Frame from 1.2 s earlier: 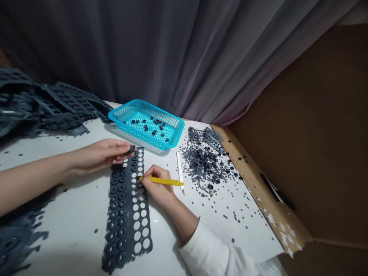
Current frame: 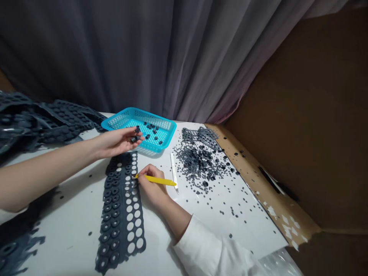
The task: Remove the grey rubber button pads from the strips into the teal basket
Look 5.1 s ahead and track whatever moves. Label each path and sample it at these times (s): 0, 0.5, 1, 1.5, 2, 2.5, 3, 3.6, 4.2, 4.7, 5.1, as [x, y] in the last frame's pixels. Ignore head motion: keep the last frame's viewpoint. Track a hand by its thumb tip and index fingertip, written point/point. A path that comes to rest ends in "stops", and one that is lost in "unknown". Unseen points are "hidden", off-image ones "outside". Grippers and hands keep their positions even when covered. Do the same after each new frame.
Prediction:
yellow pen-shaped tool: [156, 180] [154, 180] [156, 179] [156, 173] [149, 166] [153, 165] stops
grey rubber button pad: [137, 130] [147, 127] hidden hidden hidden hidden hidden hidden hidden hidden hidden
left hand: [135, 129]/[138, 130] [140, 122]/[149, 121] [135, 134]/[136, 131] [125, 173]/[127, 173] [128, 173]/[130, 177] [127, 171]/[130, 178] [126, 144]/[123, 147] [122, 153]/[120, 155] [119, 152]/[121, 160] [153, 141]/[152, 149] [140, 158]/[137, 162]
right hand: [139, 176]/[140, 177] [139, 176]/[139, 177] [141, 174]/[142, 173] [139, 174]/[144, 173] [134, 172]/[140, 170] [136, 172]/[143, 168] [136, 171]/[143, 168] [140, 166]/[144, 165] stops

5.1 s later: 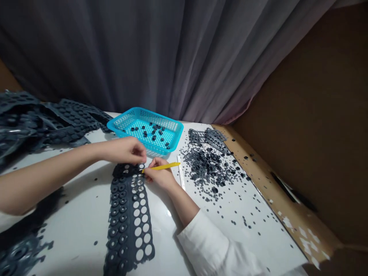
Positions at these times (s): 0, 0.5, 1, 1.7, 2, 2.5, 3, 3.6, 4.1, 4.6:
grey rubber button pad: hidden hidden hidden hidden hidden hidden hidden hidden [134, 143] [136, 156]
left hand: [147, 162]/[144, 166] [134, 173]/[134, 176] [131, 167]/[137, 173] [134, 167]/[137, 173] [137, 167]/[136, 173] [134, 170]/[139, 174] [132, 170]/[135, 175] [133, 169]/[135, 176] [135, 144]/[135, 146] [134, 156]/[139, 154]

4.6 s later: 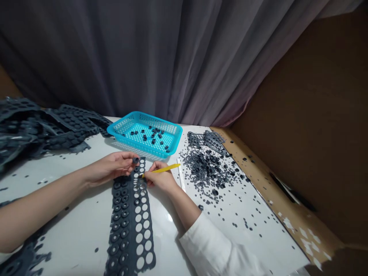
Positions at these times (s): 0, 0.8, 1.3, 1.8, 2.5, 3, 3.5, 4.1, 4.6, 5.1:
yellow pen-shaped tool: [162, 170] [161, 170] [164, 170] [158, 169] [160, 162] [152, 167] [152, 167] [159, 160] [160, 162] [157, 163]
grey rubber button pad: hidden hidden hidden hidden hidden hidden [132, 147] [131, 148] [126, 156] hidden
left hand: [134, 160]/[139, 158] [136, 155]/[139, 164] [134, 138]/[134, 131] [136, 171]/[141, 170] [133, 168]/[139, 172] [138, 167]/[140, 173] [133, 147]/[132, 150] [130, 146]/[134, 147] [135, 160]/[136, 159] [139, 164]/[140, 169]
right hand: [143, 174]/[151, 172] [143, 174]/[151, 172] [148, 171]/[153, 169] [144, 170]/[149, 169] [143, 168]/[148, 165] [142, 171]/[146, 170] [141, 171]/[145, 169] [144, 164]/[149, 163] stops

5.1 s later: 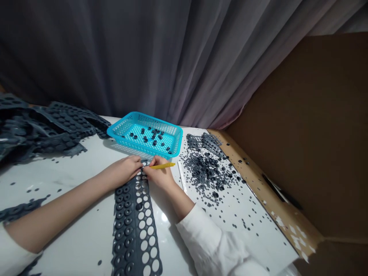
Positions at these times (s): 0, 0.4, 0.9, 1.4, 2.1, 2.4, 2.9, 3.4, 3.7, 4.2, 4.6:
left hand: [140, 168]/[140, 173] [137, 166]/[139, 172] [137, 149]/[136, 150] [135, 148]/[135, 149] [185, 143]/[184, 148] [169, 125]/[164, 121] [139, 161]/[140, 160] [140, 165]/[143, 166] [139, 164]/[139, 167] [140, 161]/[138, 166] [141, 161]/[138, 165]

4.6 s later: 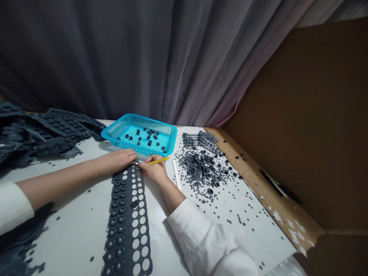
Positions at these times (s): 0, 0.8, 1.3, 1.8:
left hand: [136, 161]/[133, 166] [132, 164]/[132, 168] [132, 163]/[132, 169] [127, 144]/[130, 148]

